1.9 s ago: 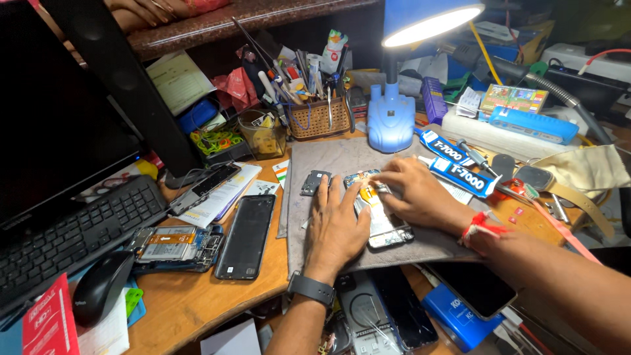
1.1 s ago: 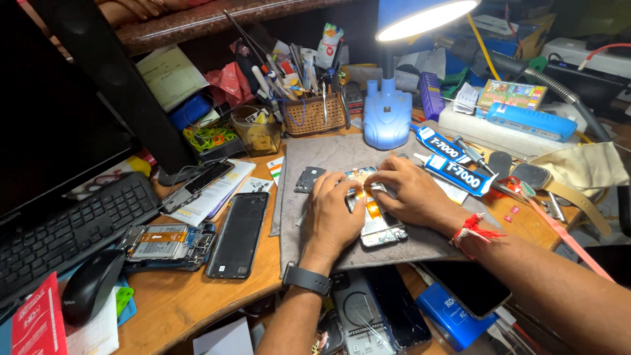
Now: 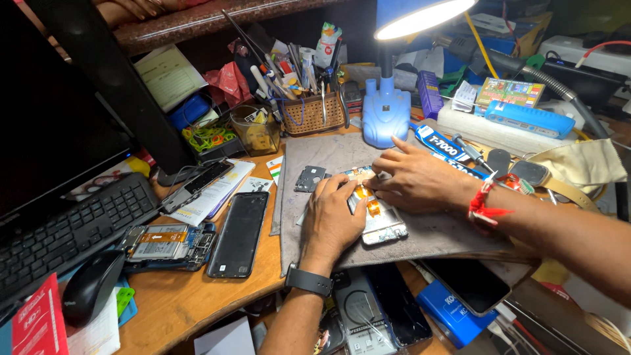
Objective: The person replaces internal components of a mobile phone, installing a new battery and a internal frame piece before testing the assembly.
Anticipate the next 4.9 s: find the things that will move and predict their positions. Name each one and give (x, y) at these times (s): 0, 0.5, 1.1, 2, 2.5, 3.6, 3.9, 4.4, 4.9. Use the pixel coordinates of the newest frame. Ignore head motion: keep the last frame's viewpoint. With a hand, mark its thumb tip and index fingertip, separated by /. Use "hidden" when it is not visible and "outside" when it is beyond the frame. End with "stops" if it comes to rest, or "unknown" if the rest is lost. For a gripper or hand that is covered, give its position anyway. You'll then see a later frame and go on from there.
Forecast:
right hand: (380, 199)/(371, 187) (381, 198)/(365, 183) (381, 200)/(367, 186) (384, 200)/(366, 188) (383, 200)/(365, 181) (380, 203)/(367, 196) (380, 199)/(364, 187) (375, 203)/(356, 187) (375, 202)/(358, 178)

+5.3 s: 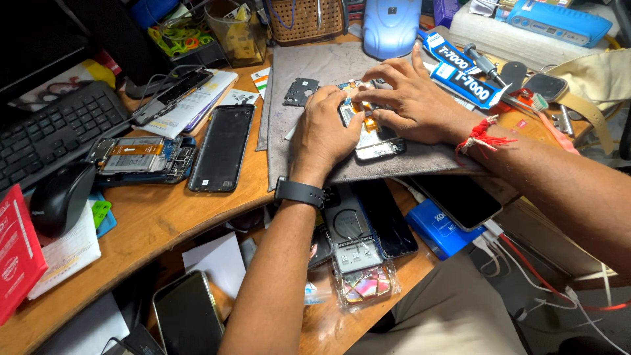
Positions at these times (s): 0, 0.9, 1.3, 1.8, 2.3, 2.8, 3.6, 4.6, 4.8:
left hand: (362, 116)/(348, 96) (362, 116)/(348, 98) (362, 114)/(348, 95) (363, 116)/(351, 99) (359, 115)/(348, 96) (345, 111)/(351, 94) (362, 131)/(353, 88) (373, 124)/(350, 97) (377, 120)/(345, 95)
right hand: (375, 116)/(356, 99) (378, 117)/(357, 102) (378, 115)/(357, 101) (383, 118)/(357, 100) (382, 116)/(357, 111) (394, 107)/(367, 87) (378, 136)/(376, 83) (363, 111)/(408, 33) (367, 114)/(411, 34)

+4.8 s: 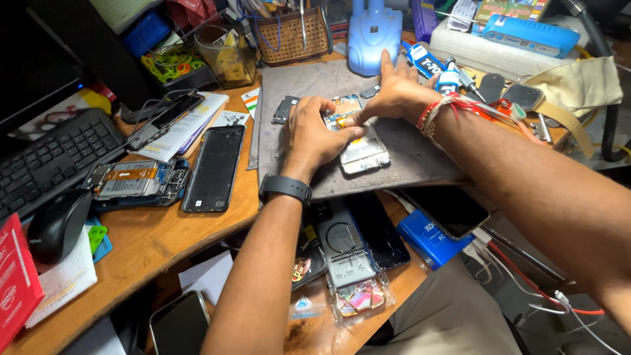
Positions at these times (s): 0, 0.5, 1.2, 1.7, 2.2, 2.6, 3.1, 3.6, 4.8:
right hand: (354, 127)/(393, 50) (356, 120)/(393, 46) (352, 115)/(390, 45) (341, 125)/(381, 48) (345, 124)/(383, 51) (344, 125)/(387, 56) (345, 114)/(382, 46) (362, 124)/(390, 53) (345, 122)/(387, 51)

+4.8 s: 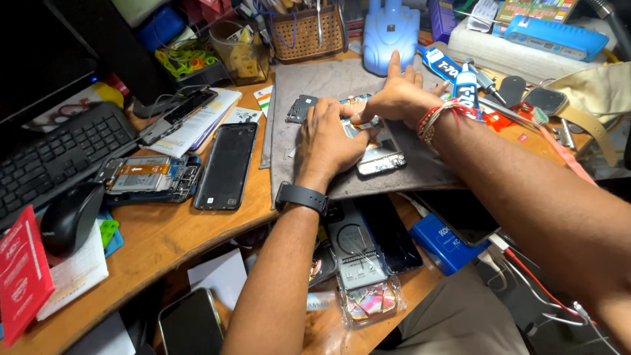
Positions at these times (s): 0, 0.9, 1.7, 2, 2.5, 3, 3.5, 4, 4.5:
right hand: (358, 124)/(404, 52) (360, 123)/(407, 50) (373, 122)/(408, 53) (374, 125)/(408, 56) (370, 127)/(408, 57) (363, 131)/(405, 58) (361, 128)/(403, 57) (368, 130)/(408, 58) (360, 127)/(419, 56)

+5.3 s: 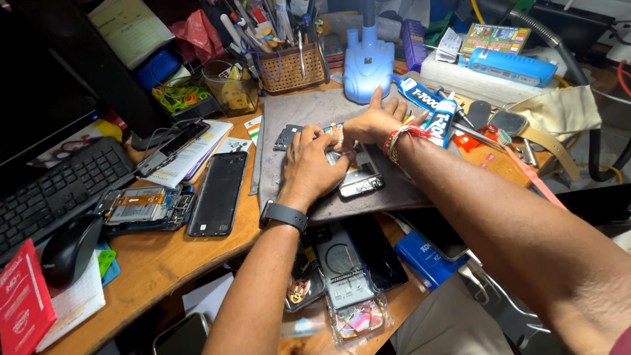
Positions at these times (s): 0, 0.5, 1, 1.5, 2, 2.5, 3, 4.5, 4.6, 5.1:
white phone battery with yellow edges: hidden hidden hidden hidden (416, 136) (421, 137) (436, 93) (435, 85) (395, 125) (373, 153)
blue T-7000 glue tube: (442, 120) (442, 120) (442, 120) (442, 120) (438, 135) (453, 129) (459, 117) stops
opened smartphone with exposed internals: (353, 162) (354, 166) (352, 163) (354, 161) (353, 163) (353, 163) (354, 162) (355, 164) (354, 165) (352, 174)
right hand: (332, 145)/(383, 89) (332, 143)/(387, 89) (345, 134)/(393, 70) (383, 144)/(371, 129) (412, 122)/(413, 110) (427, 140)/(429, 121) (440, 75)/(441, 67) (444, 90)/(443, 96) (405, 122)/(408, 123) (382, 147)/(384, 148)

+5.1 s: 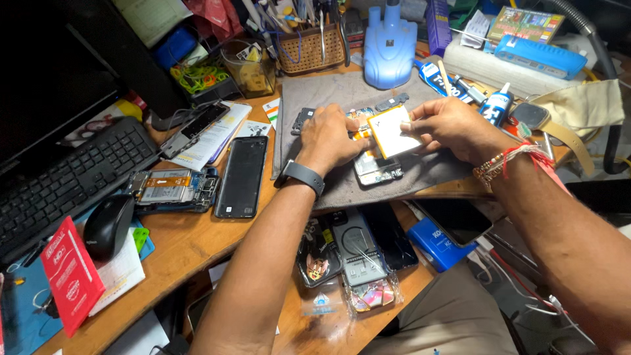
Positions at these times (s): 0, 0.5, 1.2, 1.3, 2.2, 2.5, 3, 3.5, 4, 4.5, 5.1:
white phone battery with yellow edges: (394, 132) (391, 134) (373, 141) (375, 140) (372, 146) (374, 145) (368, 147) (372, 150) (375, 146) stops
left hand: (369, 146)/(354, 132) (365, 141)/(359, 125) (344, 127)/(360, 122) (344, 126)/(359, 124) (368, 147)/(357, 124) (369, 148)/(358, 123) (369, 149)/(357, 123) (367, 150)/(365, 142) stops
right hand: (404, 126)/(406, 127) (398, 127)/(402, 130) (378, 134)/(387, 137) (378, 134)/(387, 135) (386, 145)/(399, 142) (417, 134)/(401, 117) (389, 162)/(381, 147) (390, 147)/(388, 132) (383, 134)/(374, 123) stops

